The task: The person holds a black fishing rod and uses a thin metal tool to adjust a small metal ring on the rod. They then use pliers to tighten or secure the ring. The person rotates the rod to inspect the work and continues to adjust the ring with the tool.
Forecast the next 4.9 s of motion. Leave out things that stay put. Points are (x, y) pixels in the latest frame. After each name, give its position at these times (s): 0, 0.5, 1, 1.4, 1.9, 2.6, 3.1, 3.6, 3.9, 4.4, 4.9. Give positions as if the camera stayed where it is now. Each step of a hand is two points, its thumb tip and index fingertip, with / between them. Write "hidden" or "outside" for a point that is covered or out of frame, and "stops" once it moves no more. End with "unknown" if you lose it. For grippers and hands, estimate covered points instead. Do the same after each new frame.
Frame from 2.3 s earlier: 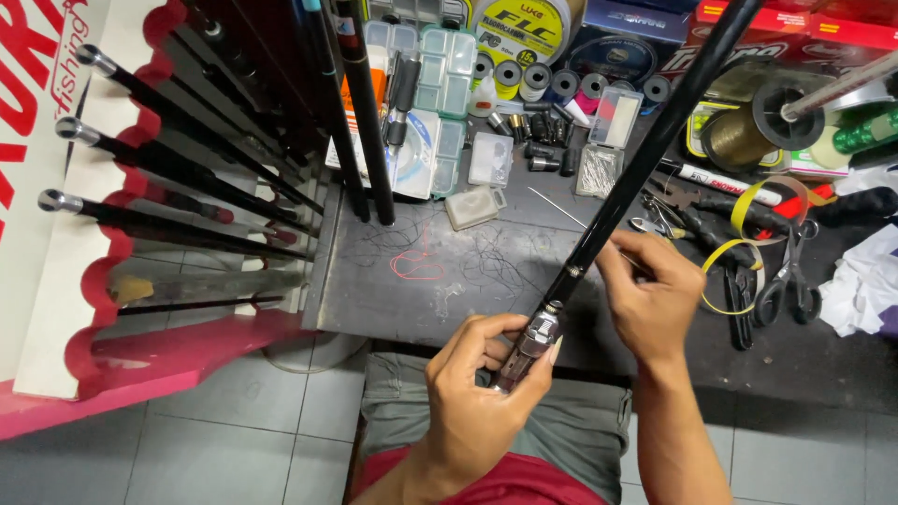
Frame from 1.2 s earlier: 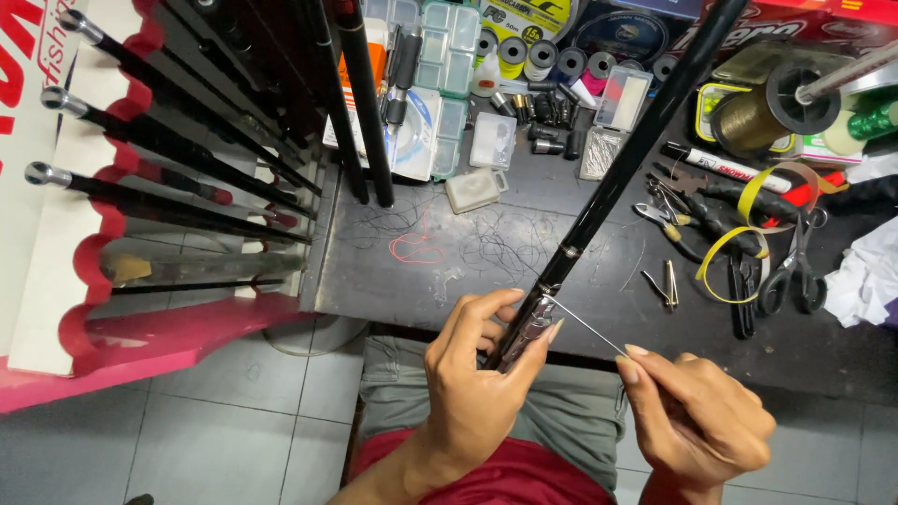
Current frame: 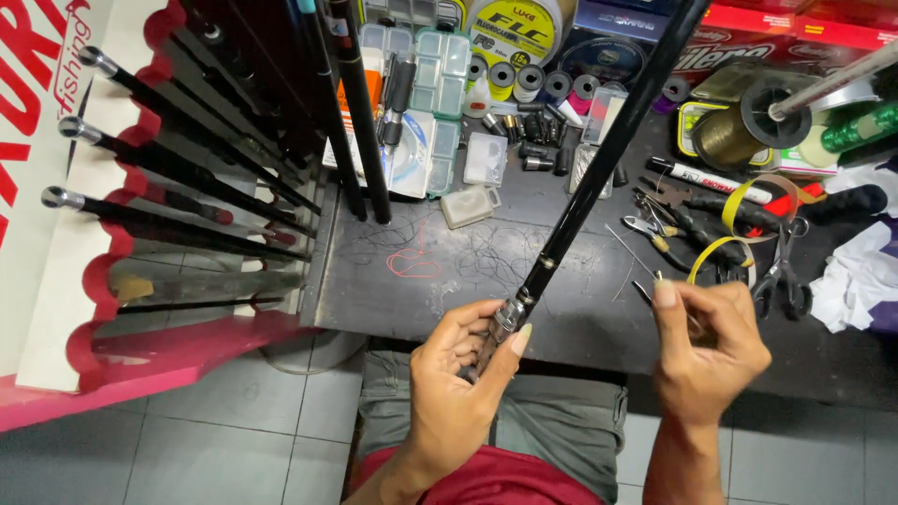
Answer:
black fishing rod: (581, 205) (552, 214) (548, 218) (558, 213) (574, 219) (606, 223) (598, 223) (596, 225) (593, 228) (604, 233) (591, 233)
thin metal needle: (633, 252) (579, 259) (533, 264) (501, 268) stops
metal nail clipper: (644, 295) (644, 295) (644, 295) (644, 295) (659, 301) (603, 321) (657, 354) (659, 376) (638, 391) (677, 318) (724, 331)
left hand: (525, 341)/(505, 308) (511, 350)/(497, 312) (507, 348)/(501, 322) (512, 342)/(517, 319) (540, 341)/(537, 327) (561, 353)/(548, 324) (554, 354)/(536, 324) (566, 359)/(562, 343) (567, 359)/(562, 358) (570, 369)/(564, 369) (565, 378)/(554, 376)
right hand: (664, 285)/(666, 287) (569, 223)/(573, 232) (482, 243)/(495, 251) (514, 246)/(531, 255) (636, 303)/(654, 289) (613, 334)/(603, 340) (625, 357)/(659, 368) (625, 379)/(665, 395) (608, 395)/(648, 411) (685, 336)/(663, 356) (751, 342)/(735, 372)

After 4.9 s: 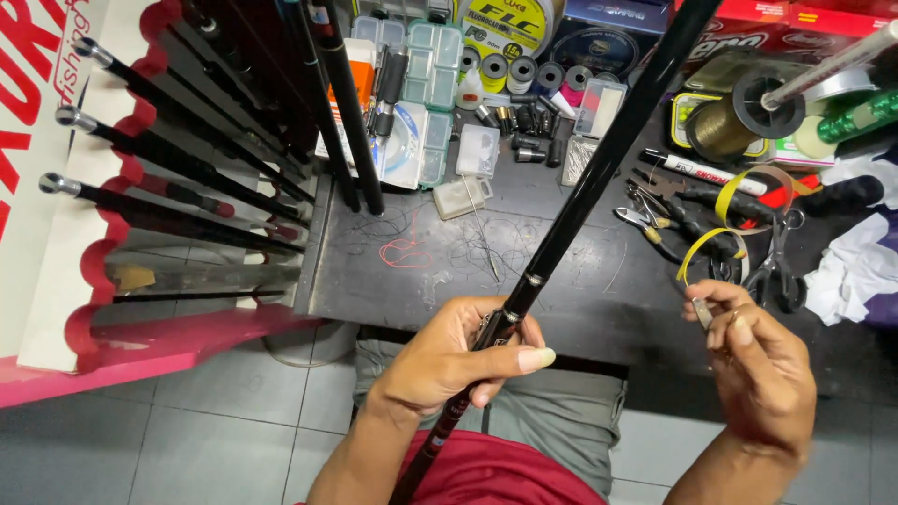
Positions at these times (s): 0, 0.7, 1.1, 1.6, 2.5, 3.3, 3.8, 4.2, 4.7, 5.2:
black fishing rod: (571, 217) (586, 217) (574, 214) (578, 216) (601, 225) (604, 226) (603, 226) (602, 227) (590, 223) (582, 223)
metal nail clipper: (704, 316) (565, 333) (588, 351) (635, 308) (584, 361) (578, 361) (576, 362) (576, 360) (607, 352) (616, 284)
left hand: (544, 360)/(534, 358) (546, 355)/(529, 306) (547, 349)/(542, 349) (547, 355)/(539, 359) (556, 371)/(556, 366) (555, 372)/(561, 366) (553, 373)/(559, 367) (555, 371)/(559, 365) (555, 366)/(548, 369) (549, 336)/(543, 342)
right hand: (736, 329)/(721, 359) (548, 352)/(538, 347) (565, 381)/(561, 388) (635, 330)/(600, 316) (580, 397)/(641, 375) (578, 401)/(633, 378) (578, 401)/(630, 380) (575, 397)/(629, 377) (601, 382)/(666, 365) (603, 285)/(622, 288)

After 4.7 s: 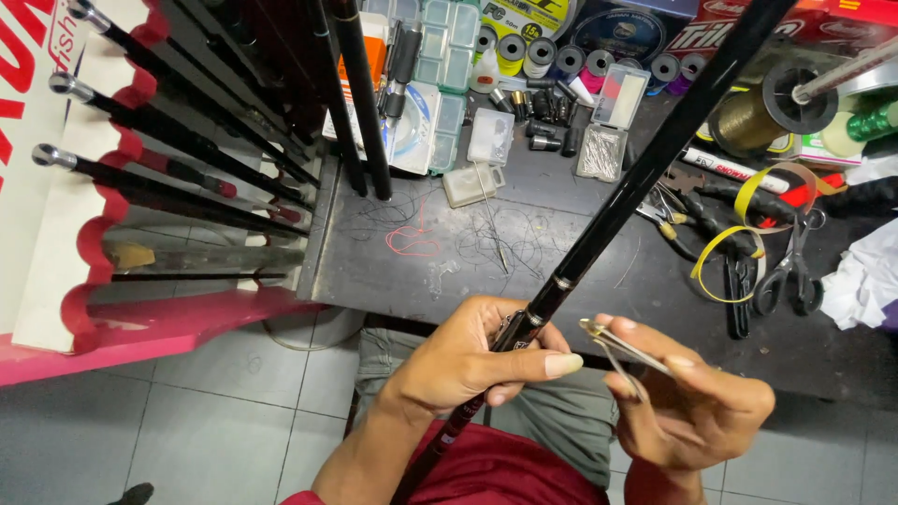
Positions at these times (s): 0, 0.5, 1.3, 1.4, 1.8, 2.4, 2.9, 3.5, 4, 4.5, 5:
black fishing rod: (612, 217) (601, 217) (580, 204) (587, 207) (584, 208) (574, 206) (563, 201) stops
metal nail clipper: (623, 353) (628, 280) (630, 281) (630, 281) (630, 281) (630, 281) (630, 281) (630, 281) (630, 281) (634, 282) (656, 315)
left hand: (568, 366)/(560, 368) (562, 334)/(554, 339) (554, 329)/(532, 293) (549, 328)/(526, 295) (544, 327)/(513, 308) (538, 322)/(511, 310) (534, 313)/(512, 310) (530, 308)/(515, 307) (531, 306)/(515, 305) (536, 310)/(518, 305) (531, 314)/(518, 299)
right hand: (613, 384)/(684, 369) (614, 280)/(633, 284) (653, 331)/(645, 333) (684, 315)/(678, 315) outside/(877, 221) (663, 225)/(662, 233) (781, 240)/(776, 240) (565, 299)/(567, 296) (642, 271)/(660, 258) (628, 300)/(660, 268) (678, 327)/(659, 293)

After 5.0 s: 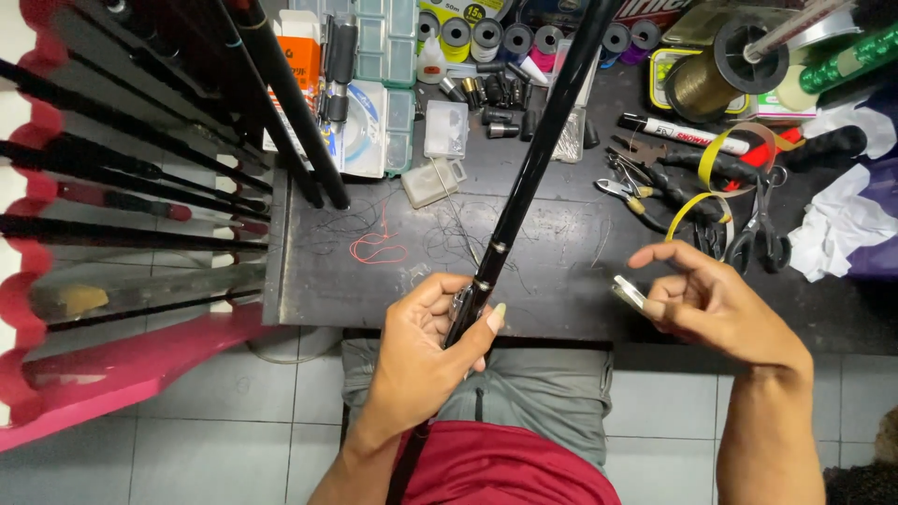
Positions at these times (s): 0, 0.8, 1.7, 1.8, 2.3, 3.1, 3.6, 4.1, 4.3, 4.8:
black fishing rod: (523, 188) (580, 197) (593, 208) (593, 208) (602, 211) (598, 214) (597, 212) (599, 210) (580, 207) (565, 194)
metal nail clipper: (631, 295) (598, 310) (600, 325) (600, 328) (598, 371) (573, 374) (571, 373) (571, 370) (635, 342) (604, 294)
left hand: (502, 315)/(488, 301) (529, 338)/(490, 292) (507, 334)/(507, 340) (508, 338)/(511, 340) (507, 353)/(515, 345) (505, 360)/(516, 348) (505, 362)/(517, 345) (510, 359)/(519, 348) (514, 347)/(521, 342) (454, 279)/(468, 249)
right hand: (654, 305)/(633, 271) (599, 330)/(604, 329) (603, 346)/(604, 344) (616, 354)/(601, 347) (590, 404)/(653, 369) (557, 407)/(616, 388) (558, 396)/(605, 386) (567, 394)/(608, 381) (613, 364)/(670, 338) (588, 293)/(606, 285)

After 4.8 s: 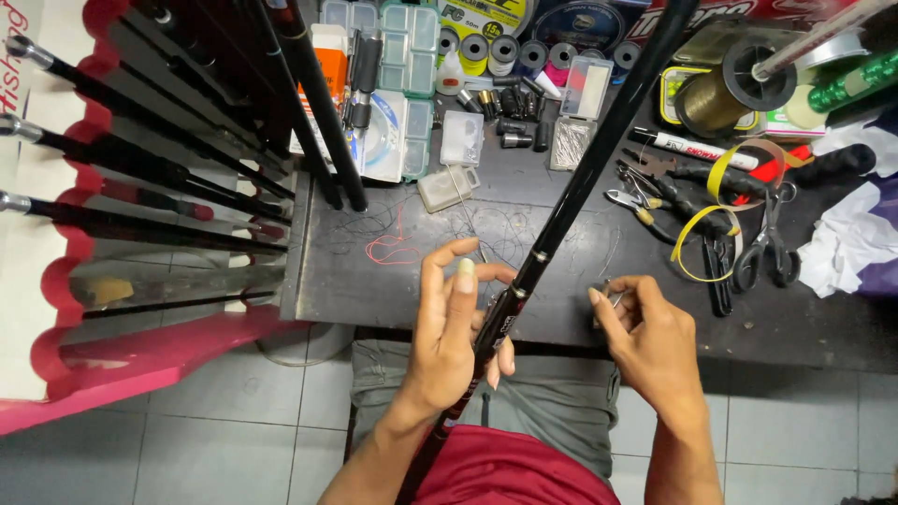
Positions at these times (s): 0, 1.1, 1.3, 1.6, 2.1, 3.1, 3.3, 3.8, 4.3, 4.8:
black fishing rod: (572, 199) (652, 240) (702, 241) (749, 252) (748, 287) (792, 393) (789, 365) (753, 325) (773, 353) (720, 351)
left hand: (465, 277)/(479, 251) (555, 355)/(557, 326) (526, 414)/(528, 365) (480, 456)/(476, 400) (407, 370)/(423, 348) (444, 363)/(452, 336) (416, 350)/(432, 328) (377, 349)/(390, 318) (396, 341)/(401, 314) (436, 331)/(434, 314)
right hand: (594, 300)/(612, 293) (692, 215)/(639, 231) (759, 208)/(691, 221) outside/(822, 199) outside outside outside outside outside outside/(820, 350)

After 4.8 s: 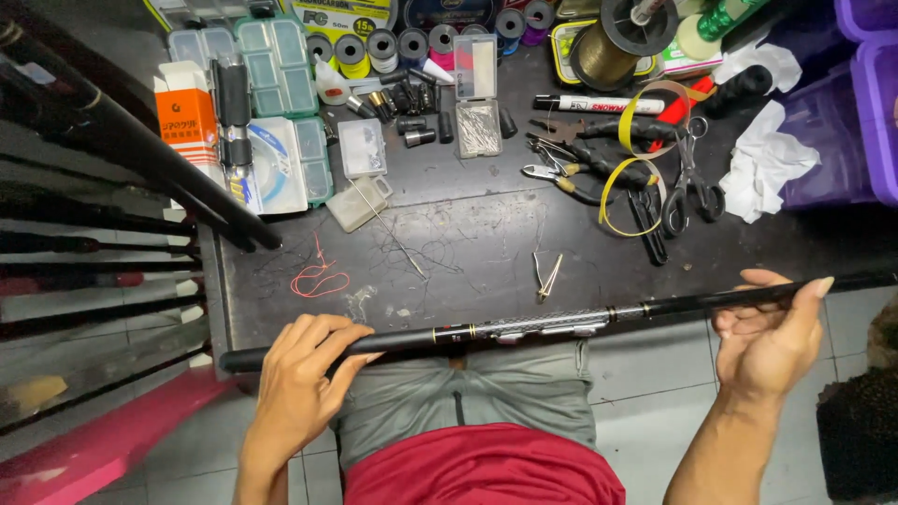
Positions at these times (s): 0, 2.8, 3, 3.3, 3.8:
black fishing rod: (648, 307) (642, 283) (634, 271) (626, 268) (629, 285)
left hand: (372, 352)/(368, 335) (384, 334)/(381, 322) (373, 332)/(371, 320) (362, 333)/(363, 323) (371, 338)/(369, 324)

